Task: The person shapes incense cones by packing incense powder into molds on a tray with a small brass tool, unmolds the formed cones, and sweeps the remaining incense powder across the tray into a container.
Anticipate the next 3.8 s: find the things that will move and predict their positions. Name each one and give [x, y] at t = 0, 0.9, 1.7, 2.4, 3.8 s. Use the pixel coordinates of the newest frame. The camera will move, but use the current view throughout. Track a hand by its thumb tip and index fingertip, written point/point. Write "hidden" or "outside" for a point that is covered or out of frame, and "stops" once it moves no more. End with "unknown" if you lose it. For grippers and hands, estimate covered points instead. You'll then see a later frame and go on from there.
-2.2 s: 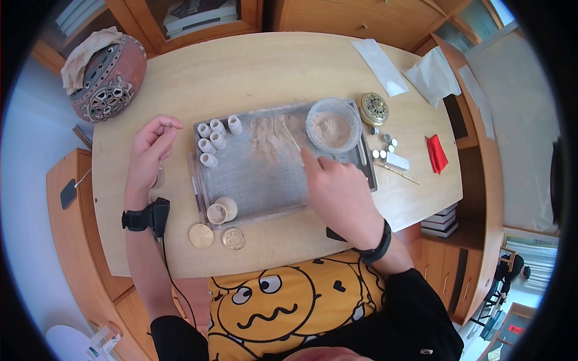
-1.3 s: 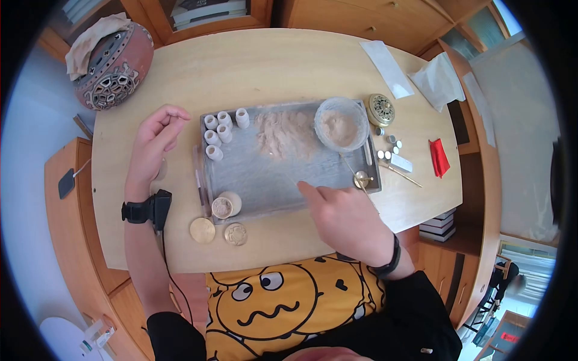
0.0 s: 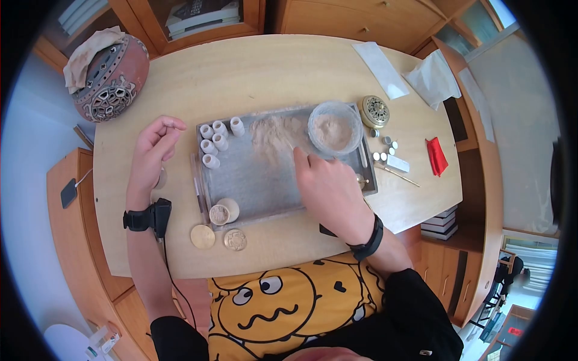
small brass incense spatula: [289, 142] [291, 172] [289, 140] [336, 145] [299, 142]
right hand: [310, 175]/[310, 166] [322, 205]/[314, 185] [310, 174]/[306, 159] [348, 181]/[346, 164] [325, 185]/[319, 158]

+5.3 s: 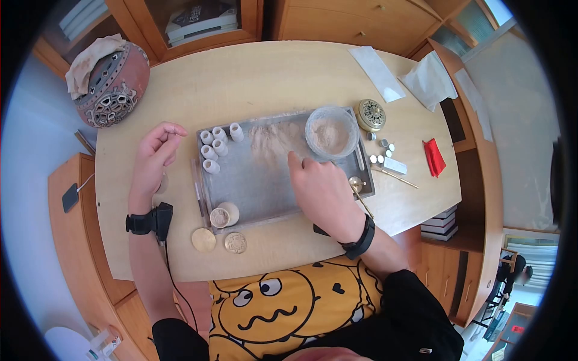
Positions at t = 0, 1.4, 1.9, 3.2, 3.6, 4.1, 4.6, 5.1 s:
small brass incense spatula: [285, 146] [282, 167] [281, 146] [293, 169] [286, 146] [296, 144] [329, 152] [289, 170]
right hand: [304, 179]/[303, 166] [304, 200]/[300, 184] [298, 176]/[297, 167] [318, 203]/[312, 184] [303, 177]/[302, 167] [320, 190]/[315, 161] [344, 186]/[339, 165] [314, 204]/[305, 181]

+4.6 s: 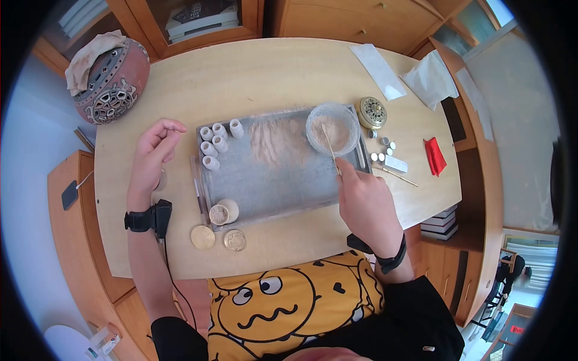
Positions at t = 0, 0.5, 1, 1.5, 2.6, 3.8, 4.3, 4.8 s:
small brass incense spatula: [331, 149] [290, 168] [281, 143] [317, 140] [298, 148] [331, 150] [312, 165] [303, 141]
right hand: [345, 184]/[341, 163] [315, 202]/[306, 178] [298, 177]/[295, 155] [334, 191]/[329, 156] [320, 180]/[310, 162] [344, 184]/[340, 164] [327, 193]/[323, 177] [319, 171]/[317, 161]

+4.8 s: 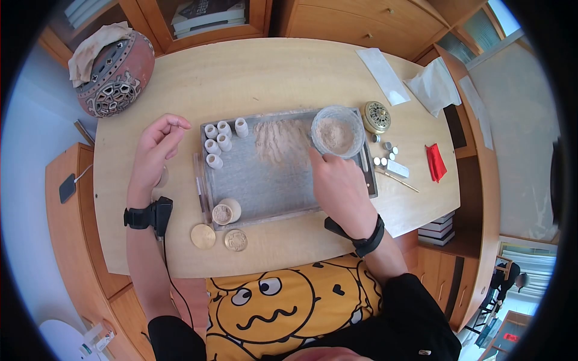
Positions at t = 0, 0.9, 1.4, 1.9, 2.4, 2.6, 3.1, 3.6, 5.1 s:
small brass incense spatula: [308, 143] [294, 145] [341, 147] [269, 157] [271, 157] [270, 151] [278, 135] [265, 142] [264, 143]
right hand: [323, 174]/[321, 163] [315, 187]/[309, 160] [347, 182]/[346, 163] [292, 188]/[284, 164] [273, 169]/[270, 155] [281, 166]/[276, 150] [305, 165]/[300, 150] [292, 170]/[280, 150] [289, 170]/[277, 153]

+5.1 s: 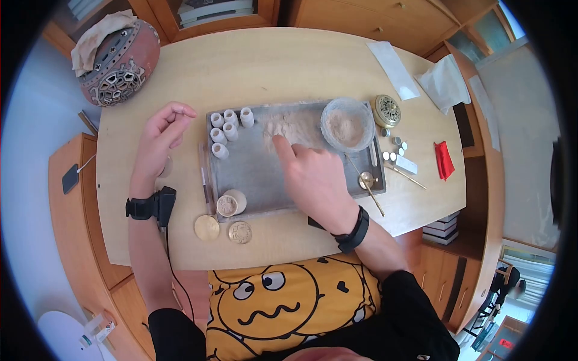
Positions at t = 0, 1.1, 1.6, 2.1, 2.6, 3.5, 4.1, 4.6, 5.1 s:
small brass incense spatula: [272, 133] [282, 123] [287, 122] [275, 139] [273, 138] [281, 129] [269, 135] [283, 130] [265, 134]
right hand: [297, 161]/[285, 144] [308, 152]/[300, 140] [313, 149]/[304, 135] [301, 162]/[289, 145] [300, 166]/[291, 148] [303, 163]/[297, 142] [296, 167]/[292, 150] [302, 164]/[297, 145] [293, 166]/[287, 148]

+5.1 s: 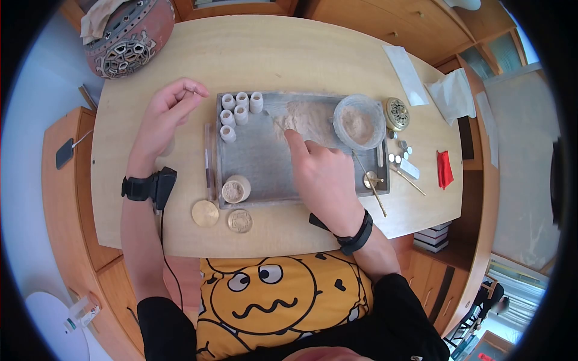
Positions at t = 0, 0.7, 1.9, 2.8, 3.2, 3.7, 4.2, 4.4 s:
small brass incense spatula: [277, 123] [281, 126] [283, 117] [282, 114] [288, 126] [283, 129] [292, 124] [289, 126]
right hand: [304, 159]/[300, 140] [308, 163]/[305, 146] [306, 155]/[304, 138] [312, 145]/[300, 127] [310, 157]/[299, 136] [308, 168]/[300, 144] [311, 164]/[307, 142] [309, 162]/[302, 140]

